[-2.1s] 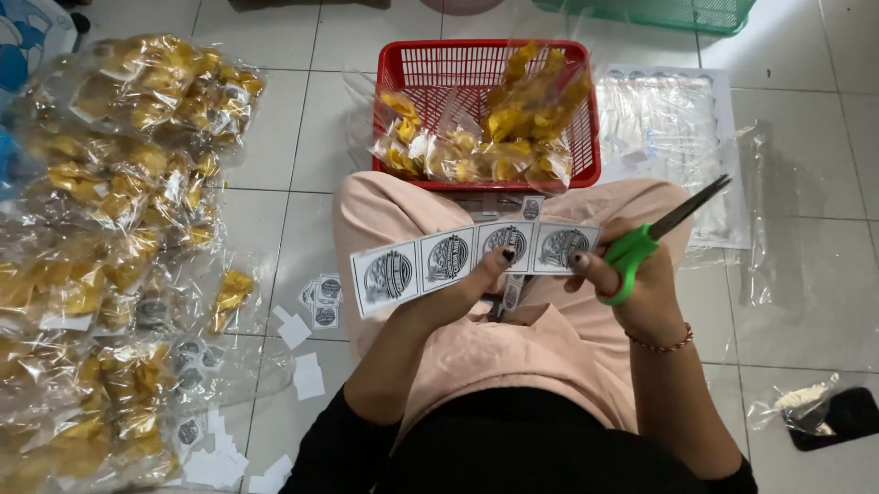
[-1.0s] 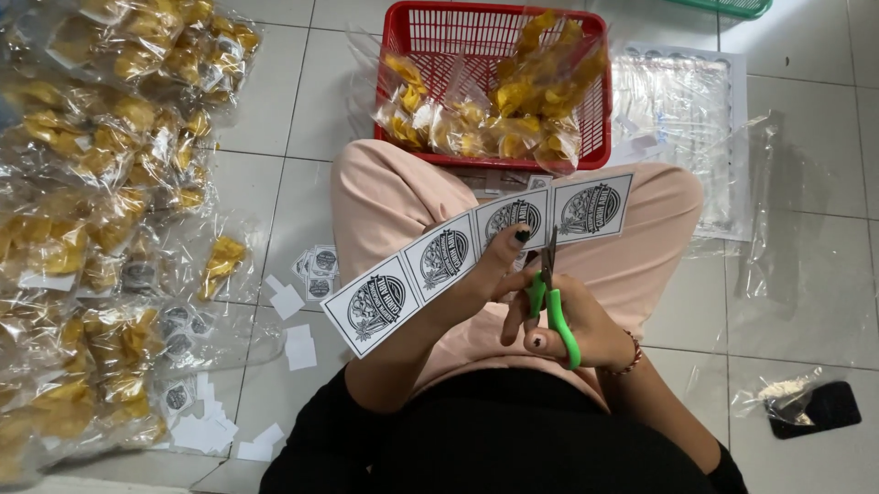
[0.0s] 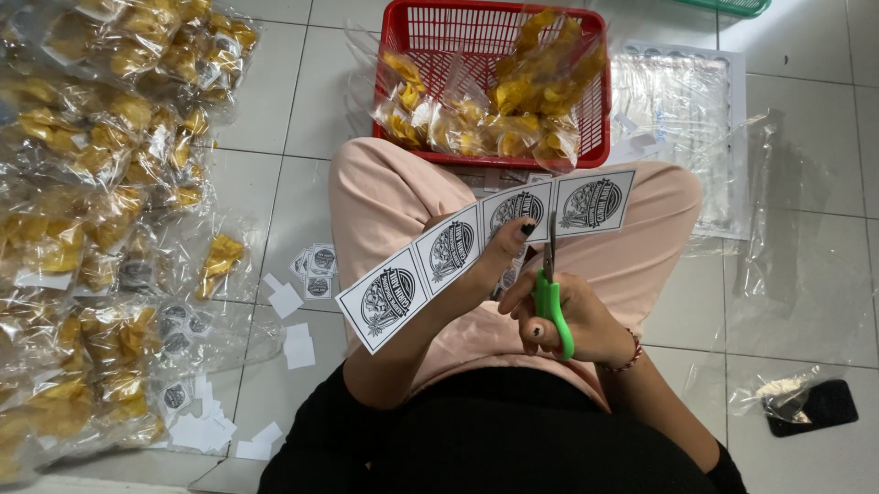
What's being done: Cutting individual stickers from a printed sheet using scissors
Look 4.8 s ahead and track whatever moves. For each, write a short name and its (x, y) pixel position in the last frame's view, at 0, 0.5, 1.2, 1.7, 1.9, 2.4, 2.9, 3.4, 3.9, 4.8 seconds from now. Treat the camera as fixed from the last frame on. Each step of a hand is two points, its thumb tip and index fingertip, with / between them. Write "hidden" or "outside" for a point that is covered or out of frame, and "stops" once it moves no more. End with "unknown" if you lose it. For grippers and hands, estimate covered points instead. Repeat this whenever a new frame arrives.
green-handled scissors: (549, 281) (550, 281) (567, 276) (573, 274) (581, 272) (594, 278) (591, 293) (574, 305) (578, 289) (613, 242)
strip of printed stickers: (483, 235) (485, 233) (503, 241) (509, 243) (517, 249) (521, 238) (534, 246) (542, 268) (514, 256) (549, 249)
single square sticker: hidden hidden hidden hidden hidden hidden hidden hidden (578, 220) (298, 212)
left hand: (531, 223)/(532, 243) (510, 241)/(541, 230) (541, 240)/(564, 239) (543, 245)/(567, 215) (556, 255)/(568, 240) (496, 294)/(504, 249) (513, 275)/(515, 184) (562, 301)/(595, 251) (550, 264)/(563, 238) (304, 233)/(286, 216)
right hand: (523, 325)/(505, 308) (515, 324)/(507, 316) (550, 322)/(520, 310) (549, 311)/(525, 307) (558, 304)/(547, 318) (581, 326)/(545, 307) (581, 350)/(547, 321) (573, 362)/(549, 339) (550, 339)/(543, 318) (559, 246)/(569, 230)

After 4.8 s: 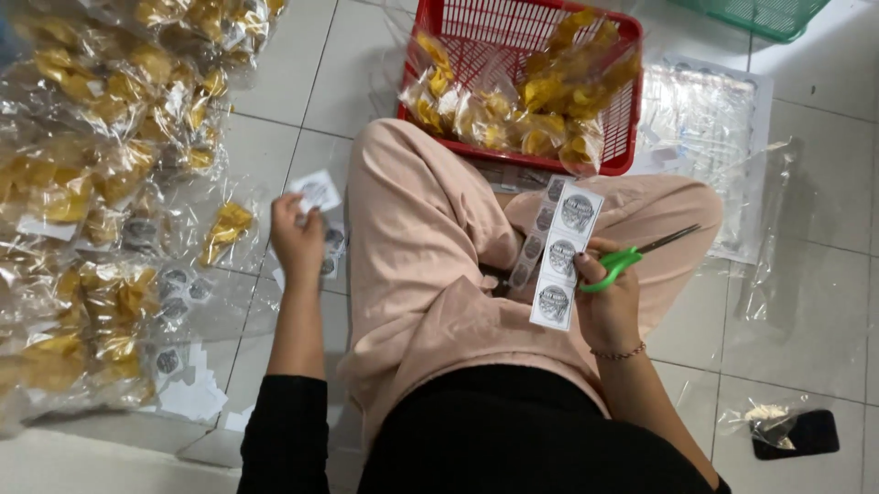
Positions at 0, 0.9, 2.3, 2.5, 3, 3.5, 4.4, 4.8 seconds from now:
green-handled scissors: (629, 257) (566, 270) (545, 293) (547, 292) (553, 291) (552, 292) (567, 288) (568, 288)
strip of printed stickers: (564, 257) (517, 305) (584, 223) (588, 222) (592, 217) (594, 217) (604, 229) (603, 228)
single square sticker: (315, 192) (327, 237) stops
left hand: (317, 213)/(301, 195) (493, 247)/(498, 230) (505, 212)/(507, 204) (507, 213)/(512, 203) (511, 214)/(517, 205) (512, 214)/(517, 205) (526, 226)/(530, 214) (529, 226)/(533, 214)
right hand: (574, 254)/(587, 240) (528, 295)/(525, 269) (535, 353)/(490, 304) (536, 349)/(488, 305) (539, 335)/(496, 308) (522, 326)/(511, 323) (552, 331)/(523, 313) (540, 324)/(531, 320)

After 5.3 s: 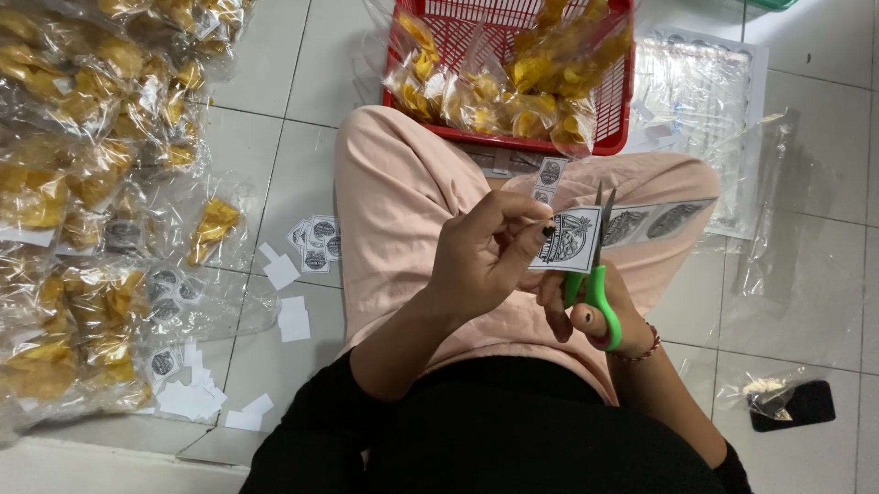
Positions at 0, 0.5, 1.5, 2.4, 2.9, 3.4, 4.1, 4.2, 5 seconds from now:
green-handled scissors: (593, 272) (570, 287) (562, 292) (652, 242) (654, 240) (578, 261) (613, 258) (588, 275) (562, 271)
strip of printed stickers: (639, 225) (614, 225) (619, 167) (602, 211) (594, 207) (522, 247) (482, 175) (491, 141) (578, 197)
single square sticker: (566, 239) (545, 257) (532, 265) (334, 209) (321, 239) (319, 292) stops
left hand: (545, 229)/(547, 210) (590, 262)/(596, 181) (570, 203)/(571, 177) (315, 169)/(317, 166) (295, 226)/(301, 231) (446, 201)/(446, 175) (456, 189)/(452, 209) (470, 165)/(468, 189) (546, 216)/(562, 195)
right hand: (581, 317)/(547, 311) (557, 327)/(542, 308) (536, 327)/(541, 332) (587, 248)/(599, 230) (590, 244)/(602, 224) (539, 282)/(548, 274) (569, 280)/(566, 246) (561, 306)/(541, 256) (543, 332)/(508, 251)

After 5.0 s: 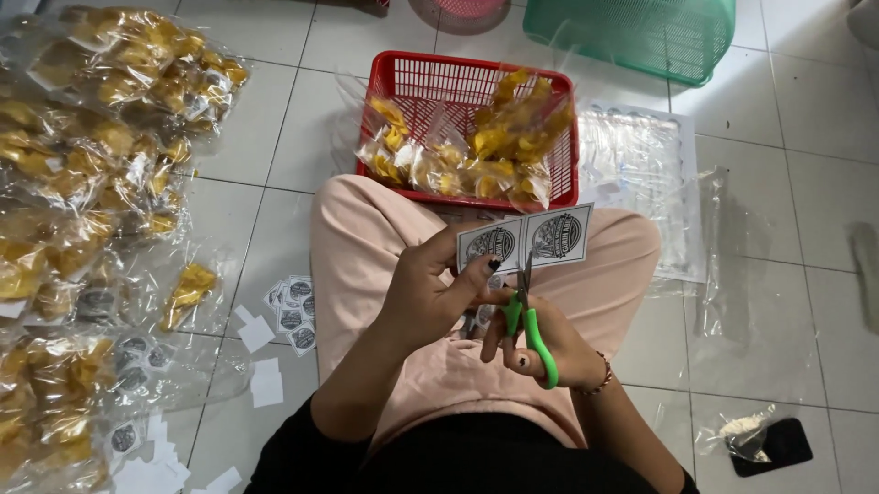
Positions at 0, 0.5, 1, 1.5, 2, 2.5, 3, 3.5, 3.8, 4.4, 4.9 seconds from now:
green-handled scissors: (526, 310) (528, 308) (530, 305) (531, 310) (543, 314) (545, 314) (541, 314) (542, 307) (526, 316) (521, 329) (551, 305)
strip of printed stickers: (525, 243) (529, 241) (532, 241) (533, 246) (542, 265) (541, 265) (544, 264) (542, 266) (534, 274) (421, 209) (290, 298)
left hand: (501, 259)/(513, 242) (509, 262)/(520, 235) (499, 261)/(508, 229) (511, 260)/(514, 209) (520, 280)/(528, 238) (521, 274)/(532, 237) (523, 283)/(531, 241) (523, 280)/(521, 229) (549, 281)/(539, 218) (411, 208)/(413, 196) (288, 283)/(277, 286)
right hand: (512, 366)/(479, 295) (514, 359)/(482, 293) (513, 348)/(489, 323) (503, 346)/(490, 334) (528, 359)/(497, 335) (533, 357)/(501, 322) (521, 349)/(499, 341) (522, 339)/(503, 334) (509, 355)/(510, 355) (497, 352)/(489, 335) (528, 332)/(522, 321)

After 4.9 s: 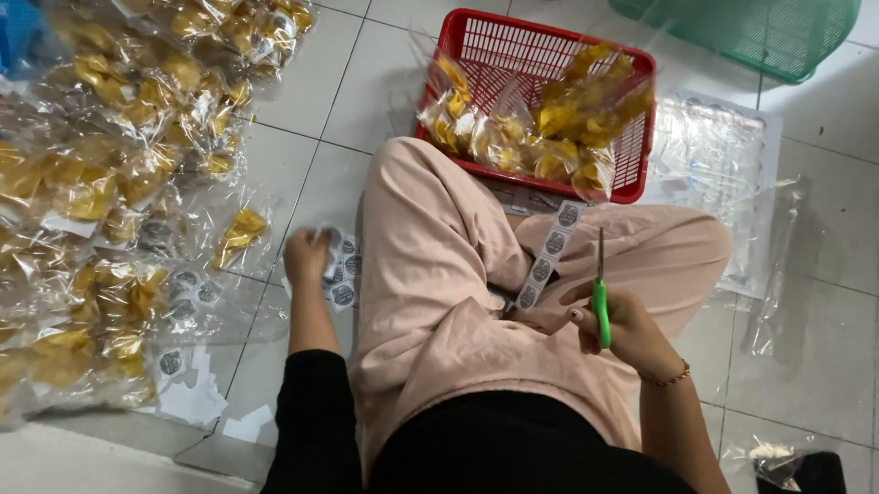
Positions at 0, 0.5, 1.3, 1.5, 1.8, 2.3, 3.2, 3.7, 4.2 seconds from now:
green-handled scissors: (600, 290) (601, 293) (551, 263) (545, 256) (549, 272) (589, 305) (539, 300) (555, 282) (558, 282)
strip of printed stickers: (548, 255) (548, 255) (548, 264) (534, 272) (523, 281) (521, 288) (603, 176) (620, 201) (623, 205)
left hand: (328, 233)/(317, 236) (323, 242)/(312, 243) (390, 197)/(389, 189) (467, 226)/(475, 221) (519, 259)/(510, 222) (494, 236)/(491, 224) (518, 171)/(516, 151) (541, 191)/(541, 171) (549, 193)/(550, 176)
right hand: (571, 314)/(564, 302) (574, 316)/(568, 304) (547, 280)/(555, 254) (543, 281)/(546, 258) (523, 299)/(524, 265) (561, 320)/(556, 276) (527, 342)/(486, 292) (534, 324)/(502, 269) (540, 324)/(508, 270)

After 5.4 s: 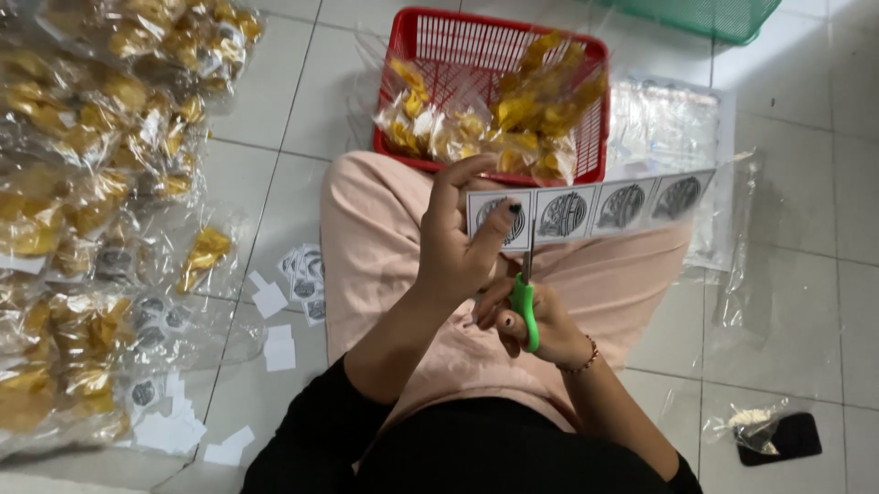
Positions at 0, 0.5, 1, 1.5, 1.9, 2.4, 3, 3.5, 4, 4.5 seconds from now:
green-handled scissors: (525, 288) (521, 283) (531, 293) (531, 296) (538, 295) (551, 299) (563, 301) (553, 311) (534, 330) (517, 346)
strip of printed stickers: (592, 210) (584, 199) (585, 230) (590, 230) (593, 236) (592, 239) (605, 244) (591, 246) (587, 270) (528, 203)
left hand: (509, 208)/(492, 164) (508, 213)/(506, 185) (516, 240)/(518, 216) (524, 241)/(525, 214) (527, 250)/(526, 221) (538, 262)/(537, 237) (553, 265)/(556, 239) (566, 256)/(563, 194) (551, 285)/(549, 271) (460, 235)/(451, 226)
right hand: (499, 318)/(479, 314) (498, 310)/(483, 311) (524, 331)/(482, 315) (525, 335)/(486, 308) (523, 328)/(494, 328) (537, 329)/(504, 332) (554, 330)/(539, 359) (536, 342)/(536, 359) (516, 353)/(519, 371) (493, 356)/(487, 344)

